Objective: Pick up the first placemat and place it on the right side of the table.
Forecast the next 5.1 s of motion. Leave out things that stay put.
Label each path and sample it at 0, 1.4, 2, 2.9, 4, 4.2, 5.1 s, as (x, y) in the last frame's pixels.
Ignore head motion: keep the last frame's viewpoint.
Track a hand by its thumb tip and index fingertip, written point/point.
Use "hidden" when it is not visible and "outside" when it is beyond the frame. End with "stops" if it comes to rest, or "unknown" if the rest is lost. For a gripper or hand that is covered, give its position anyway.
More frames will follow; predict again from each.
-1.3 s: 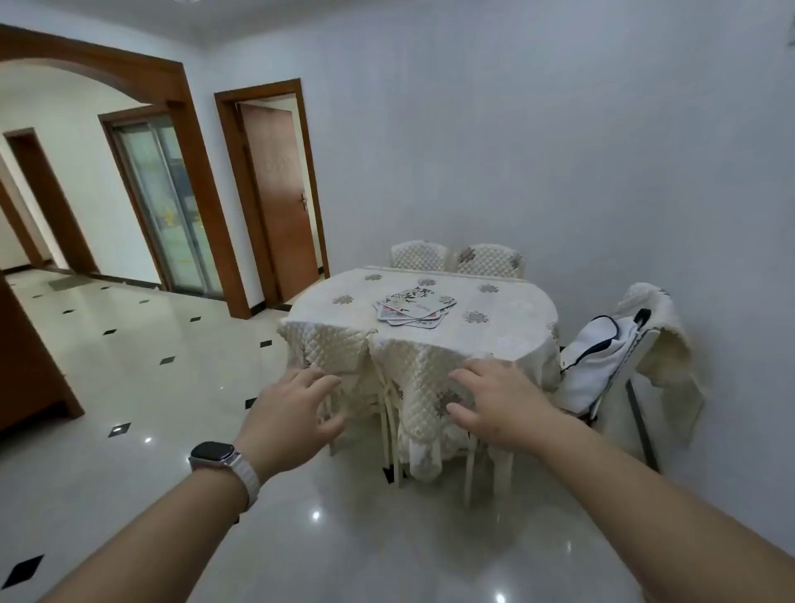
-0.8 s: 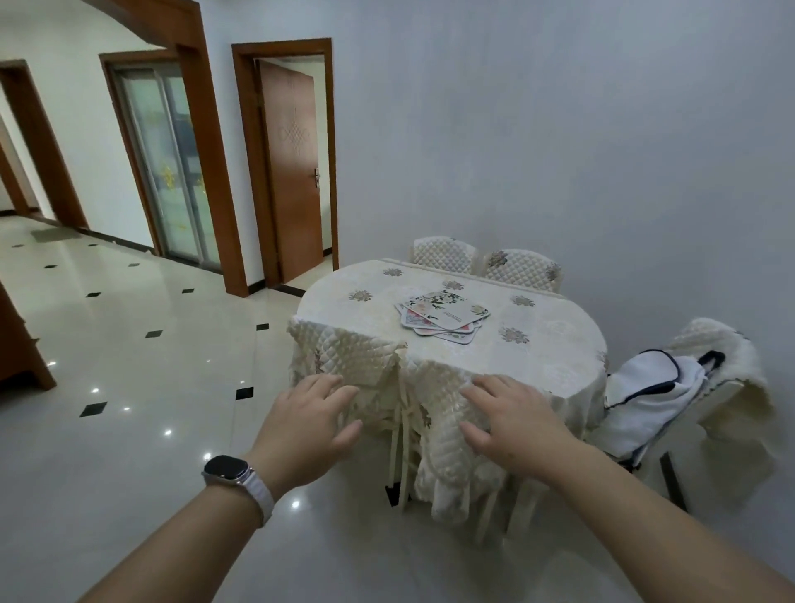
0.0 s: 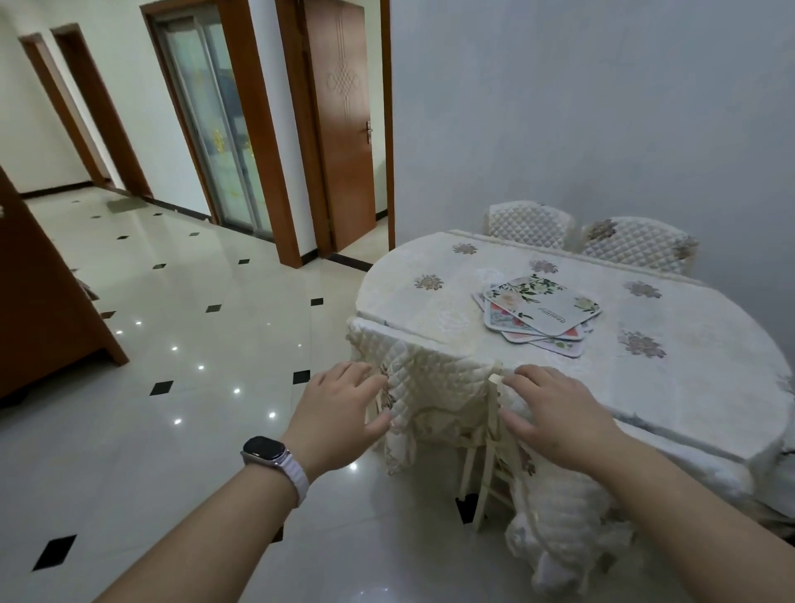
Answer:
white floral placemat with "Beautiful" text: (543, 303) (543, 303) (543, 303) (542, 305) (551, 278) (569, 281) outside
left hand: (388, 411)/(385, 381) (470, 277)/(473, 271) (483, 281)/(487, 277) (505, 288)/(500, 285) (502, 268)/(505, 255) (517, 270)/(521, 258) (751, 386)/(766, 366)
right hand: (500, 409)/(498, 378) (529, 295)/(536, 294) (552, 309)/(556, 312) (563, 324)/(568, 323) (577, 301)/(582, 292) (595, 305)/(602, 295) outside

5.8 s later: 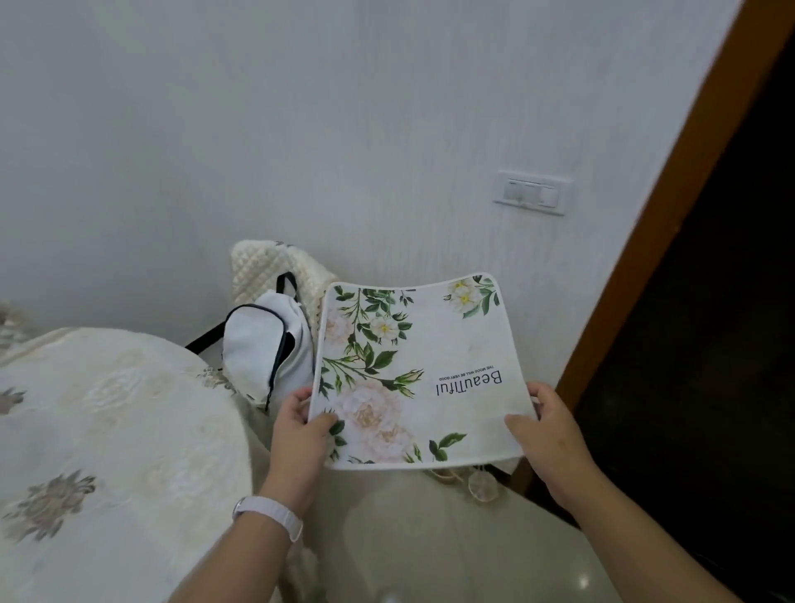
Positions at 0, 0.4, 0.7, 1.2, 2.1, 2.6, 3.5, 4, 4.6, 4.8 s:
white floral placemat with "Beautiful" text: (417, 374) (360, 281) (315, 263) (256, 248) (96, 329) (92, 369) (85, 365) (89, 388) (90, 395) (87, 385)
left hand: (331, 417)/(323, 391) (300, 328)/(292, 310) (264, 315)/(253, 300) (216, 308)/(202, 298) (82, 422)/(53, 417) (81, 449)/(60, 447) (140, 418)/(102, 441) (134, 460)/(88, 482) (103, 493)/(80, 501) (118, 476)/(96, 491)
right hand: (510, 418)/(506, 393) (434, 308)/(430, 292) (383, 279)/(376, 260) (311, 260)/(303, 247) (172, 321)/(157, 314) (173, 352)/(160, 348) (166, 387)/(155, 386) (158, 378)/(151, 375) (149, 380)/(138, 381) (149, 371)/(138, 370)

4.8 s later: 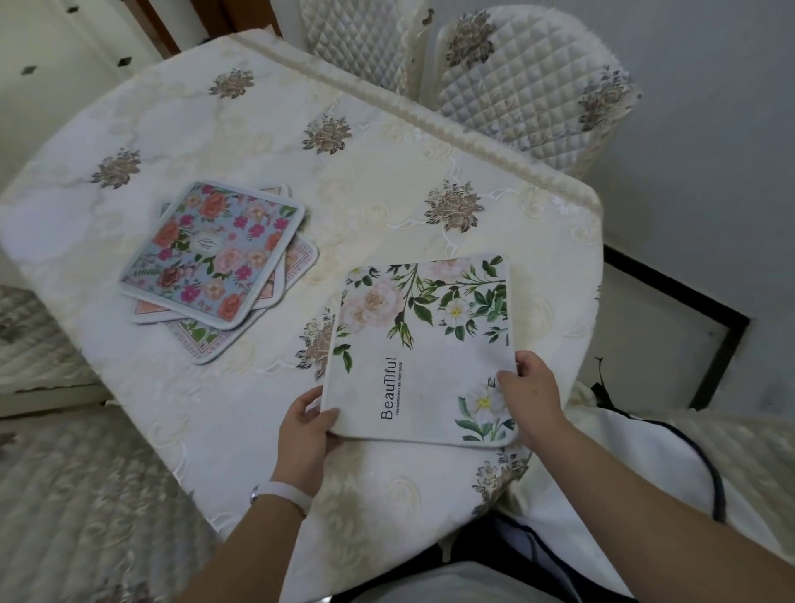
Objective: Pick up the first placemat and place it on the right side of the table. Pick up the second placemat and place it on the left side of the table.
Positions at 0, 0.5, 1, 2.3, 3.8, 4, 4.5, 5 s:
white floral placemat with "Beautiful" text: (422, 347) (474, 359) (478, 358) (469, 352) (478, 340) stops
left hand: (334, 413)/(326, 394) (371, 379)/(378, 353) (383, 399)/(376, 356) (373, 395)/(373, 350) outside outside outside outside
right hand: (502, 376)/(498, 363) (544, 418)/(546, 407) (523, 452)/(551, 409) (481, 472)/(528, 423) (221, 557)/(213, 492) outside outside outside

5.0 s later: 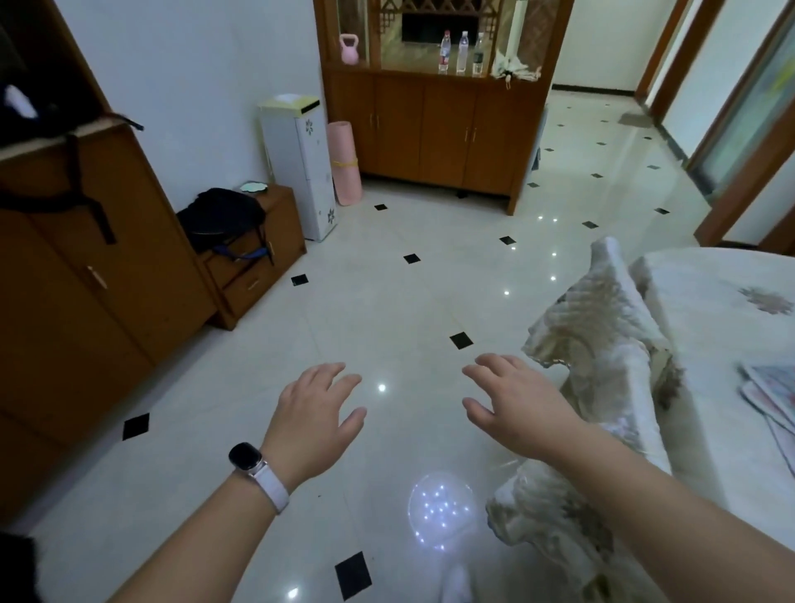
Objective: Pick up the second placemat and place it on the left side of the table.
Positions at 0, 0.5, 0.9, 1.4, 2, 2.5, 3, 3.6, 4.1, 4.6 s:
blue placemat with pink and orange flowers: (775, 383) (775, 383) (775, 383) (775, 383) (775, 383) (775, 383) (775, 383) (775, 383) (775, 383) outside
left hand: (360, 407)/(356, 378) (378, 309)/(377, 295) (445, 245)/(446, 231) (497, 216)/(507, 207) (561, 201)/(574, 199) (617, 211)/(629, 216) (701, 259)/(717, 263) (735, 303)/(749, 314) outside outside
right hand: (465, 397)/(465, 366) (461, 306)/(464, 293) (517, 245)/(522, 237) (553, 227)/(564, 224) (607, 226)/(629, 231) (647, 258)/(668, 264) (737, 305)/(762, 318) (762, 357)/(781, 380) outside outside

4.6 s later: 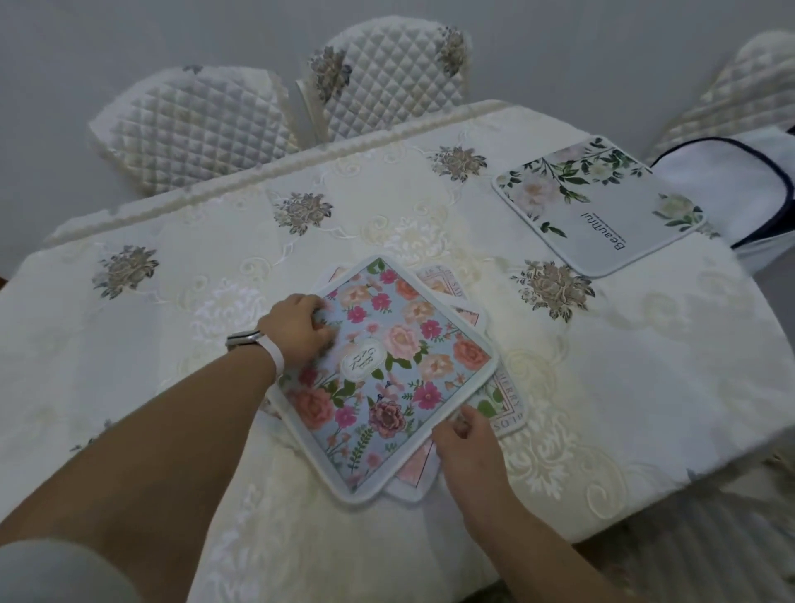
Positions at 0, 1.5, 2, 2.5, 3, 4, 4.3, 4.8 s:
blue placemat with pink and orange flowers: (373, 367) (181, 525) outside hidden hidden outside outside outside
left hand: (336, 327)/(323, 305) outside unknown
right hand: (433, 425)/(440, 416) (302, 458)/(294, 423) outside unknown

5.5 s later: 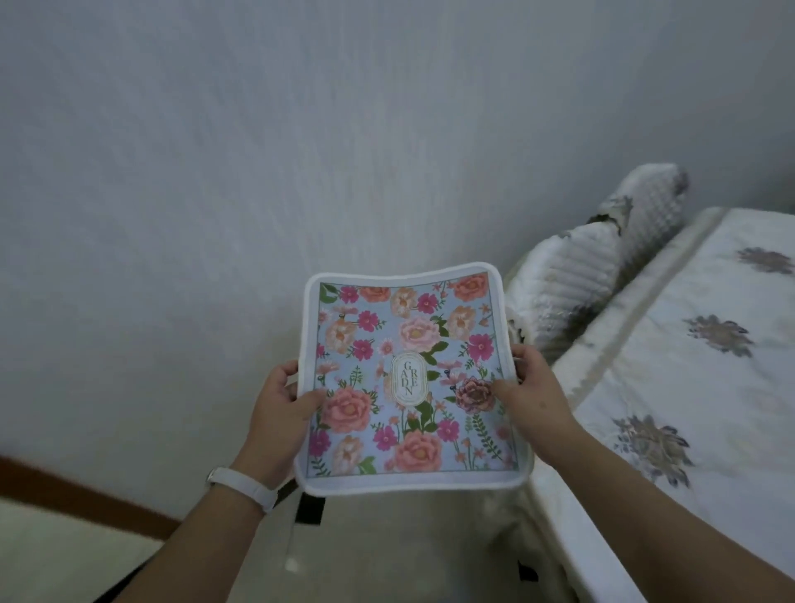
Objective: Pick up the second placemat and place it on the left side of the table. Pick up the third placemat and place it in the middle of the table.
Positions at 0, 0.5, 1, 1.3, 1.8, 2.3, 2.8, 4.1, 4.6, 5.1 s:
blue placemat with pink and orange flowers: (409, 378) (455, 289) (482, 230) (535, 222) (620, 208) (696, 290) (686, 331) (673, 341) (676, 316) (675, 279)
left hand: (324, 389)/(314, 371) (390, 280)/(386, 267) (439, 213)/(441, 201) (494, 204)/(500, 193) (582, 185)/(589, 177) (685, 262)/(699, 258) (694, 311)/(711, 310) (620, 304)/(667, 315) (640, 291)/(666, 309) (690, 278)/(719, 298)
right hand: (489, 379)/(496, 357) (518, 304)/(530, 286) (533, 256)/(548, 245) (584, 256)/(602, 247) (660, 251)/(683, 241) (706, 352)/(730, 354) (662, 383)/(681, 393) (592, 344)/(625, 392) (611, 350)/(630, 378) (679, 350)/(699, 375)

